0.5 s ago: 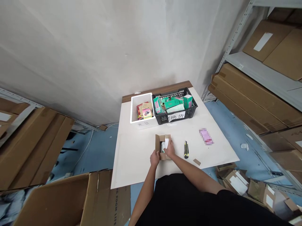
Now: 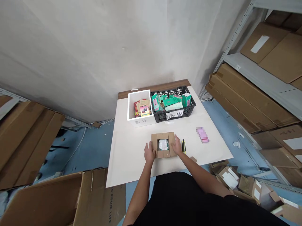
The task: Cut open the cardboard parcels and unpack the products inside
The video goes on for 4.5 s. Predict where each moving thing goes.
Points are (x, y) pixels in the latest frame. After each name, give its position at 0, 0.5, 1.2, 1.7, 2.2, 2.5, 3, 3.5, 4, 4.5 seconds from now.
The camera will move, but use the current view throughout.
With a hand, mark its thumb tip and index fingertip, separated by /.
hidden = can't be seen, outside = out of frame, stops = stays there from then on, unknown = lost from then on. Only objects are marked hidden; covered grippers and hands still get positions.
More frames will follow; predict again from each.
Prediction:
small cardboard parcel with white padding: (163, 145) (162, 145) (163, 143) (165, 144) (163, 145) (164, 146) (161, 146) (140, 150) (131, 151) (128, 150)
green and white product box: (163, 146) (163, 146) (163, 146) (163, 146) (165, 147) (164, 147) (162, 148) (157, 141) (156, 147) (161, 147)
left hand: (154, 150)/(151, 142) (164, 160)/(164, 158) (167, 159)/(167, 157) (167, 159)/(167, 157) (166, 159)/(165, 159) (166, 160)/(165, 159) (163, 159)/(164, 158) (142, 162)/(142, 163) (137, 159)/(139, 156) (158, 152)/(162, 142)
right hand: (172, 143)/(174, 135) (168, 141)/(164, 132) (165, 150)/(161, 142) (167, 155)/(161, 142) (167, 142)/(163, 134) (166, 145)/(161, 140) (162, 147)/(161, 140) (160, 143)/(160, 137) (157, 150)/(160, 139) (166, 150)/(165, 140)

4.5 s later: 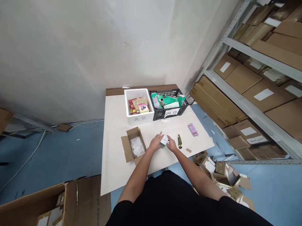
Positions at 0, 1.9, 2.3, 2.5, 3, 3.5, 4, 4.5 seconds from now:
pink tumbler: hidden (174, 120) (174, 120) (173, 117) (171, 114) (170, 114) (168, 118) (164, 132)
right hand: (168, 144)/(166, 135) (174, 115)/(176, 111) (178, 112)/(174, 108) (176, 125)/(172, 107) (172, 124)/(174, 106) (171, 125)/(174, 107) (170, 129)/(170, 111) (165, 138)/(164, 138)

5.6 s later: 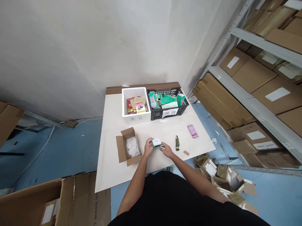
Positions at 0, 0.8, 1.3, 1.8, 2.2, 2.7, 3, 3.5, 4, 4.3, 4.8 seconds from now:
small cardboard parcel with white padding: (130, 146) (130, 146) (130, 146) (130, 146) (130, 146) (129, 147) (140, 145) (151, 147) (183, 148) (234, 168) outside
green and white product box: (157, 143) (156, 142) (164, 111) (164, 91) (164, 93) stops
left hand: (155, 144)/(154, 139) (154, 146)/(152, 142) (165, 113)/(162, 110) unknown
right hand: (159, 148)/(159, 144) (158, 145)/(159, 142) (169, 112)/(169, 110) (172, 85)/(172, 82) (162, 107)/(160, 100) (137, 149)/(137, 138) (148, 148)/(151, 138) (159, 151)/(163, 141) (189, 157)/(194, 147) (237, 184)/(244, 176) outside

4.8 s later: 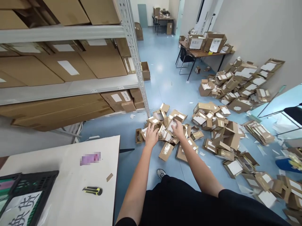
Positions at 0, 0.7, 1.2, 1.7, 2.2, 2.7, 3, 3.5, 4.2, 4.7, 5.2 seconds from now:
left hand: (157, 134)/(159, 130) (103, 208)/(100, 198) unknown
right hand: (172, 125)/(173, 119) (101, 186)/(91, 183) outside unknown

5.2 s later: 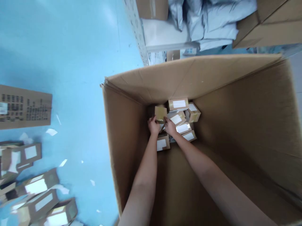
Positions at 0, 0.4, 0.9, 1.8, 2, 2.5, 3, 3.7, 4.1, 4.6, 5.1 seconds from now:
small cardboard parcel with shiny tape: (161, 115) (173, 132) (205, 178) hidden outside outside outside outside outside outside outside
left hand: (156, 123)/(156, 116) (164, 144)/(167, 135) (188, 196)/(198, 181) unknown
right hand: (167, 125)/(165, 117) (178, 149)/(176, 139) (219, 201)/(211, 179) unknown

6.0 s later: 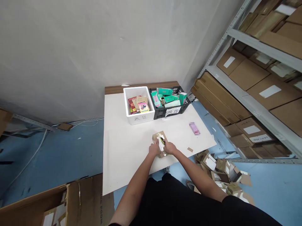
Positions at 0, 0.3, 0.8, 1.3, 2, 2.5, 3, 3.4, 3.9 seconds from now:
yellow and black utility knife: (163, 142) (168, 152) (174, 146) (169, 137) (171, 142) (172, 146) (168, 145) (160, 127) (167, 138)
small cardboard parcel with shiny tape: (160, 144) (162, 144) (161, 145) (155, 144) (155, 142) (155, 142) (158, 142) (156, 139) (151, 141)
left hand: (162, 153)/(159, 140) (161, 152)/(160, 139) (162, 153)/(160, 141) (156, 149)/(155, 140) (158, 147)/(156, 138) (158, 147)/(156, 139) (152, 141)/(151, 136) (146, 147)/(150, 140) (151, 148)/(151, 138)
right hand: (165, 148)/(164, 141) (170, 159)/(168, 153) (171, 148)/(177, 143) (168, 136)/(170, 136) (169, 142)/(172, 146) (169, 146)/(172, 150) (163, 145)/(167, 147) (157, 130)/(161, 129) (161, 142)/(166, 141)

